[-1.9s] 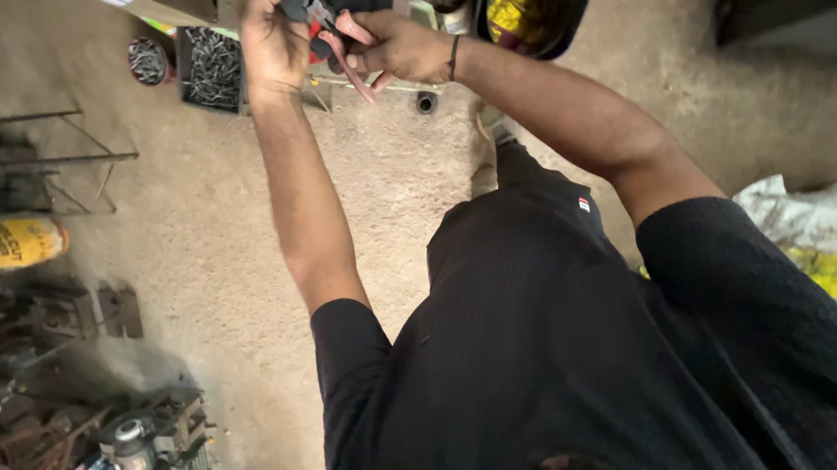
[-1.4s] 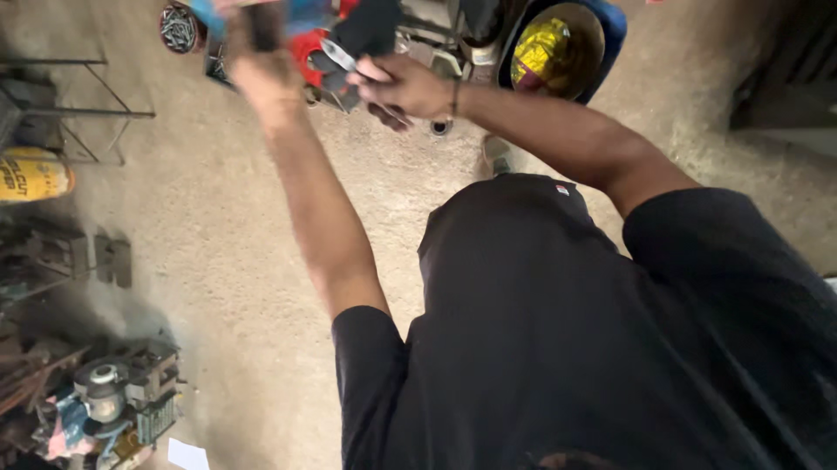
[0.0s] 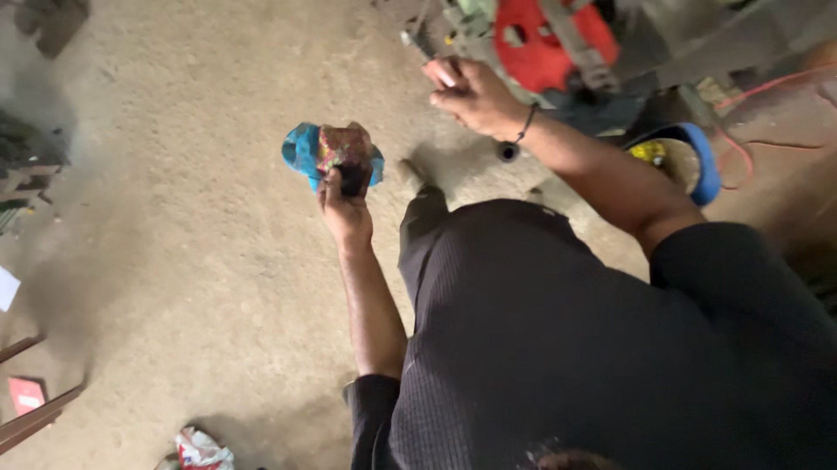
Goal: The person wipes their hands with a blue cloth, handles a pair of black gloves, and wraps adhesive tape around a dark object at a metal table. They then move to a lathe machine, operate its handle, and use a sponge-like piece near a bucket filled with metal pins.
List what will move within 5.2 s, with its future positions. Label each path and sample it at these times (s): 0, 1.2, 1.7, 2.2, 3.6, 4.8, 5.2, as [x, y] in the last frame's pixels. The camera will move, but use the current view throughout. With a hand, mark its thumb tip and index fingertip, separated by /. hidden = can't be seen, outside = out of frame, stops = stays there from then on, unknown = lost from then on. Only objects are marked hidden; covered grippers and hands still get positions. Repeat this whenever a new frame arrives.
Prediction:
red-handled pliers: [432, 60] outside outside hidden outside stops
blue and brown patterned cloth bundle: [330, 153] outside outside outside outside outside outside
black glove finger piece: [349, 179] [34, 133] outside outside outside outside outside
left hand: [333, 172]/[331, 159] [12, 133]/[21, 130] outside outside outside outside outside
right hand: [431, 100]/[447, 88] outside outside unknown

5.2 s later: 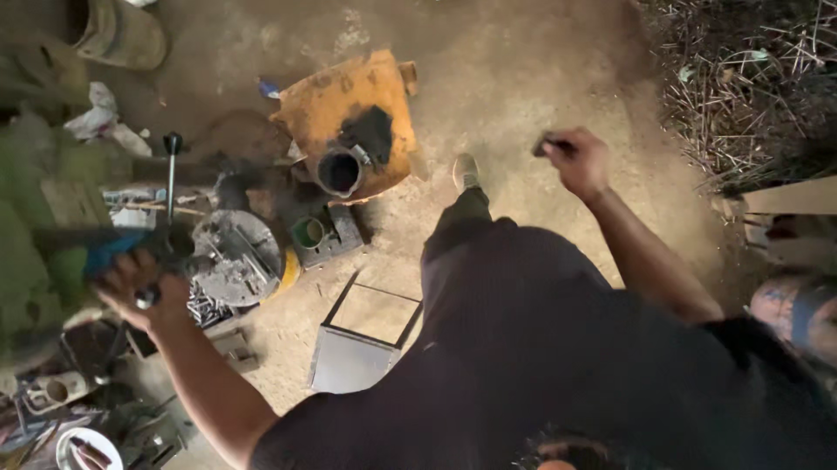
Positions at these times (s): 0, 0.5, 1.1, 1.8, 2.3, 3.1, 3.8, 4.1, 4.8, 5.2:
blue and brown patterned cloth bundle: [118, 253] [133, 271] stops
black glove finger piece: [552, 144] [449, 21] outside outside outside outside outside outside outside outside
left hand: [174, 248]/[141, 252] [364, 159]/[354, 150] [479, 4]/outside outside outside outside outside outside outside [497, 9]/outside
right hand: [548, 147]/[552, 137] [467, 19]/[462, 12] outside outside outside outside outside outside outside outside

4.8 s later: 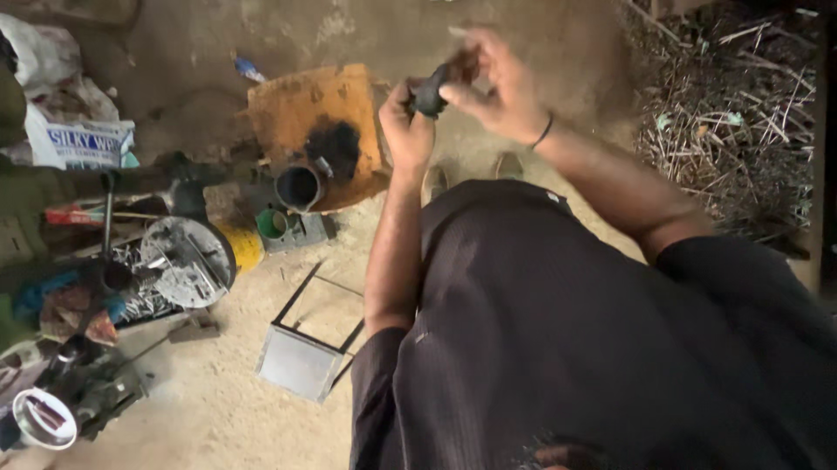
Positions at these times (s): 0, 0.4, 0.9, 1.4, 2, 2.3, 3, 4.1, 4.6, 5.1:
black glove finger piece: [430, 91] [446, 111] [424, 102] [399, 73] [414, 61] [415, 40] outside outside outside outside
left hand: [433, 90]/[433, 86] [431, 117]/[427, 94] [404, 100]/[389, 81] [402, 77]/[378, 57] [414, 70]/[404, 30] [408, 28]/[415, 12] outside outside outside outside
right hand: [444, 98]/[448, 62] [442, 97]/[447, 93] [405, 124]/[405, 113] [421, 99]/[420, 80] [427, 107]/[431, 88] [442, 76]/[435, 38] outside outside outside outside

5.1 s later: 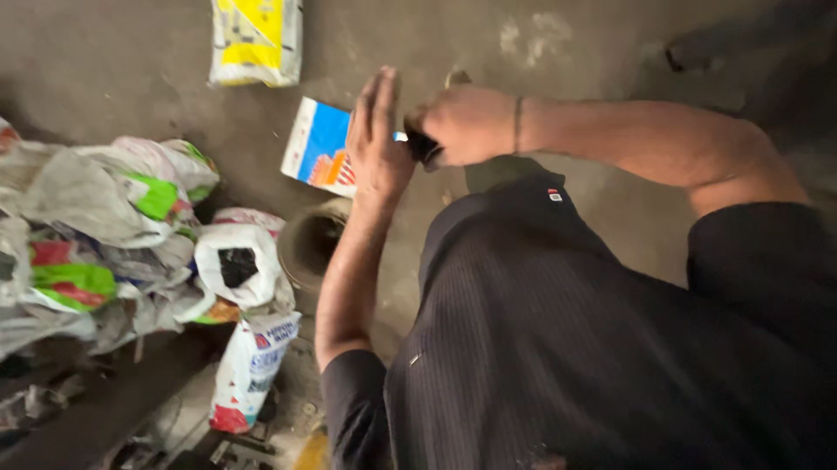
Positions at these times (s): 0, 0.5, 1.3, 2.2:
black glove finger piece: [418, 141] outside outside hidden
left hand: [411, 120]/[388, 71] outside outside unknown
right hand: [428, 162]/[417, 131] outside outside unknown

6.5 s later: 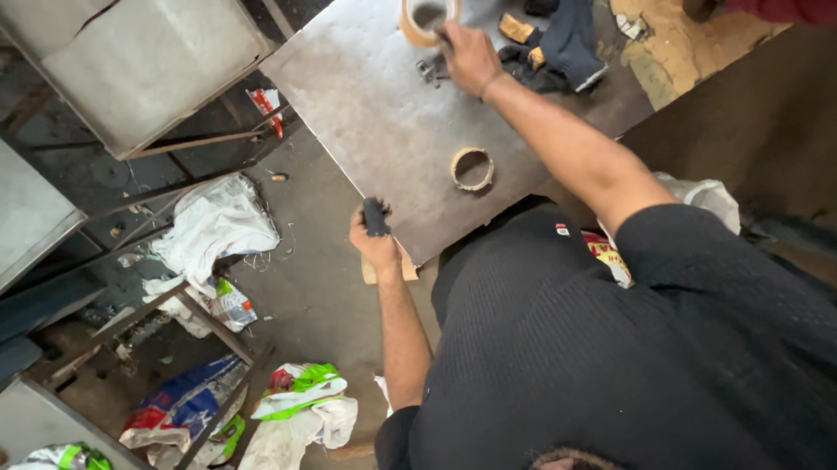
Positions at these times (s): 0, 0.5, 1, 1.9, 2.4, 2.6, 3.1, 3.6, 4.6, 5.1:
black glove finger piece: [375, 217] [433, 215] [478, 238] [568, 281] [585, 290] [568, 289] [578, 258] [595, 277] [602, 256] [593, 265]
roll of brown adhesive tape: [429, 18] [448, 148] [482, 180] [598, 250] [617, 291] [655, 314] [625, 325] [626, 334] [621, 308] [616, 291]
left hand: [374, 193]/[366, 177] [461, 204]/[438, 166] [503, 225]/[477, 212] [585, 265]/[578, 246] [602, 282]/[592, 248] [592, 276]/[589, 243] [604, 247]/[599, 225] [615, 267]/[607, 244] [580, 248]/[589, 225] [586, 265]/[595, 249]
right hand: [412, 15]/[410, 1] [477, 153]/[461, 146] [519, 195]/[529, 160] [638, 297]/[643, 291] [646, 303]/[662, 298] [663, 305]/[683, 306] [644, 306]/[664, 311] [633, 320]/[656, 321] [581, 325]/[595, 320] [573, 320]/[605, 291]

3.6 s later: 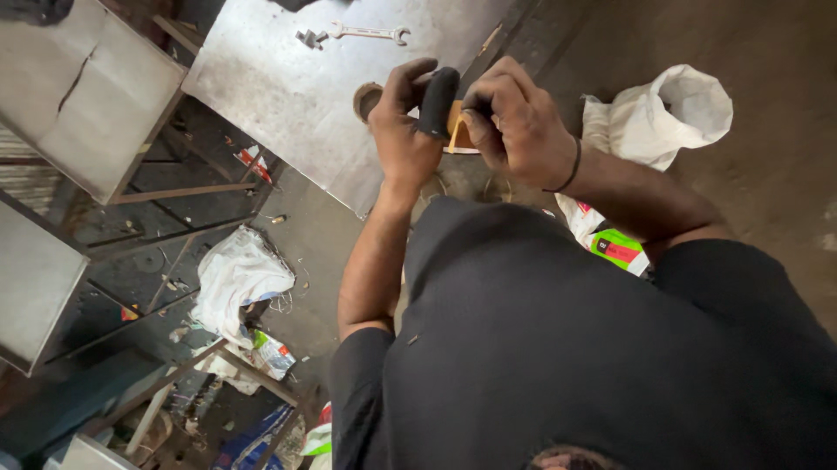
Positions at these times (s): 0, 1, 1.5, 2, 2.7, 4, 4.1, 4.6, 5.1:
black glove finger piece: [438, 103] [433, 79] [410, 78] [437, 87] [446, 96] [425, 136] [426, 137] [415, 126] [402, 113]
roll of brown adhesive tape: [463, 128] [438, 99] [429, 86] [445, 95] [459, 139] [384, 74] [385, 78] [381, 118] [437, 136]
left hand: [445, 81]/[430, 64] [419, 85]/[388, 41] [407, 84]/[395, 56] [435, 95]/[414, 91] [466, 132]/[443, 127] [427, 108]/[394, 94] [429, 113]/[400, 98] [420, 114]/[420, 95] [401, 111]/[386, 129]
right hand: [466, 113]/[473, 95] [421, 139]/[415, 118] [416, 140]/[409, 84] [426, 135]/[456, 66] [449, 100]/[455, 128] [390, 112]/[377, 91] [386, 111]/[379, 95] [396, 166]/[400, 126] [430, 158]/[443, 133]

